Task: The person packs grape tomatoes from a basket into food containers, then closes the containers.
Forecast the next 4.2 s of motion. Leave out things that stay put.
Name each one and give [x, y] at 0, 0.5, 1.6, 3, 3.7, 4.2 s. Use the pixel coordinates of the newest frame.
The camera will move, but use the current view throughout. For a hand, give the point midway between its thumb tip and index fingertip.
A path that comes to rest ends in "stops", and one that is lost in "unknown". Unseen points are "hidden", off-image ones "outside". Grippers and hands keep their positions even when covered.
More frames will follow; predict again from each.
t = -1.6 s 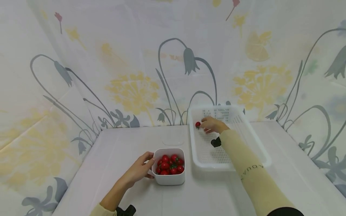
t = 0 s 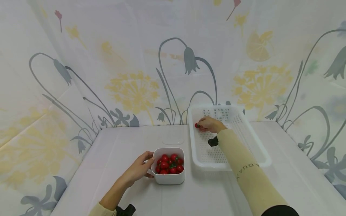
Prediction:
red grape tomato: [197, 125] [198, 128] [198, 134] [190, 142] [177, 155] [173, 159]
right hand: [199, 124] [199, 126] [200, 132] [191, 141] [177, 155] [173, 160]

